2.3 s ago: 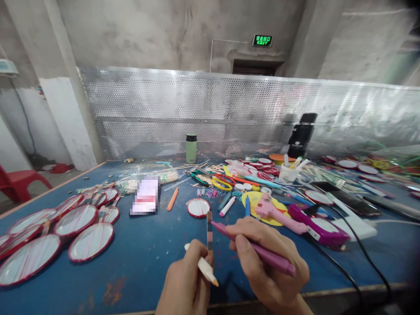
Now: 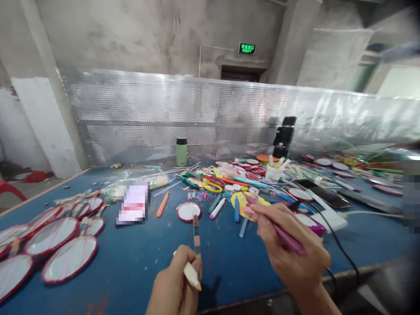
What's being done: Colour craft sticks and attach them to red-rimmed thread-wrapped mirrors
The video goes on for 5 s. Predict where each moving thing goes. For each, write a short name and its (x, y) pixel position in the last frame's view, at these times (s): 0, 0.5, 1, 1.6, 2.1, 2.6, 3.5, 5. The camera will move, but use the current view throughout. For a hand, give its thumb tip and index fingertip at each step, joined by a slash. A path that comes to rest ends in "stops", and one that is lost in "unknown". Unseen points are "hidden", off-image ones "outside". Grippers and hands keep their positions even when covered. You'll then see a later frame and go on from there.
pink marker: (279, 230) (243, 205) (224, 208) stops
cream marker with orange tip: hidden hidden (186, 274) (184, 273) (186, 269) (188, 282) (146, 252) hidden
striped craft stick: hidden hidden (196, 243) (193, 244) (197, 241) (201, 250) (150, 226) hidden
round red-rimmed mirror: (188, 211) (188, 211) (188, 211) (188, 211) (188, 211) (187, 212) (191, 277) outside
right hand: (259, 218)/(252, 210) (244, 202)/(240, 203) (224, 207)/(226, 210) (225, 220)/(217, 218) (202, 219)/(202, 207) (182, 229)/(179, 200) (191, 291)/(184, 236) (196, 273)/(175, 271)

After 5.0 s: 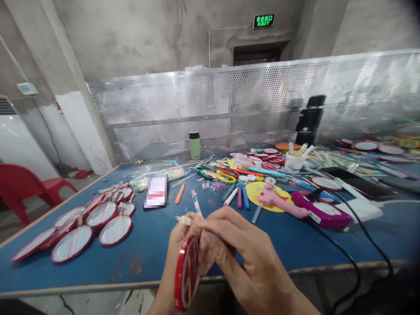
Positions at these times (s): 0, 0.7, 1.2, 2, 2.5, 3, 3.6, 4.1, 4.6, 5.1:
cream marker with orange tip: hidden (178, 219) (175, 226) (176, 230) (175, 229) (175, 229) (176, 230) (174, 230) (164, 231) (171, 234)
striped craft stick: hidden (179, 202) (176, 205) (177, 207) (176, 207) (177, 207) (177, 208) (176, 208) (167, 208) (173, 210)
round red-rimmed mirror: (188, 272) (205, 244) (216, 234) (215, 235) (215, 235) (215, 236) (216, 235) (206, 229) (200, 221) (193, 221)
right hand: (208, 240)/(191, 237) (219, 232)/(219, 247) (225, 219)/(227, 228) (219, 223)/(211, 223) (219, 223)/(210, 223) (222, 221)/(211, 215) (220, 265)/(213, 216) (213, 247)/(201, 207) (199, 237)/(197, 202) (191, 234)/(193, 204)

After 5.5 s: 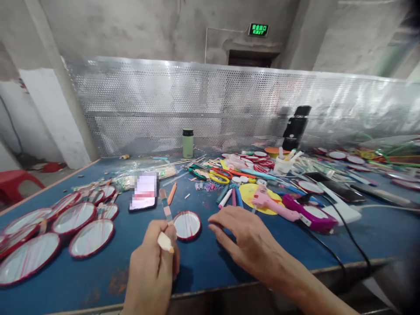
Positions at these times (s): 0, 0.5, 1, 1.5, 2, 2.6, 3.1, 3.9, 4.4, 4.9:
cream marker with orange tip: (164, 242) (156, 240) (175, 235) (205, 238) (180, 242) (179, 244) (177, 246) (177, 247) (176, 251) (175, 251)
striped craft stick: (167, 211) (161, 207) (178, 206) (203, 206) (213, 213) (206, 220) (206, 220) (204, 217) stops
left hand: (175, 225)/(176, 247) (169, 225)/(170, 244) (186, 219)/(186, 240) (207, 225)/(208, 241) (185, 235)/(191, 239) (182, 236)/(188, 242) (183, 237)/(189, 241) (184, 237)/(188, 244) (184, 238)/(185, 247) (184, 237)/(186, 248)
right hand: (211, 227)/(209, 227) (199, 231)/(199, 218) (198, 220)/(195, 222) (210, 231)/(209, 248) (223, 224)/(228, 236) (219, 224)/(229, 235) (216, 236)/(213, 229) (215, 225)/(213, 226) (217, 234)/(212, 235) (210, 227)/(213, 230)

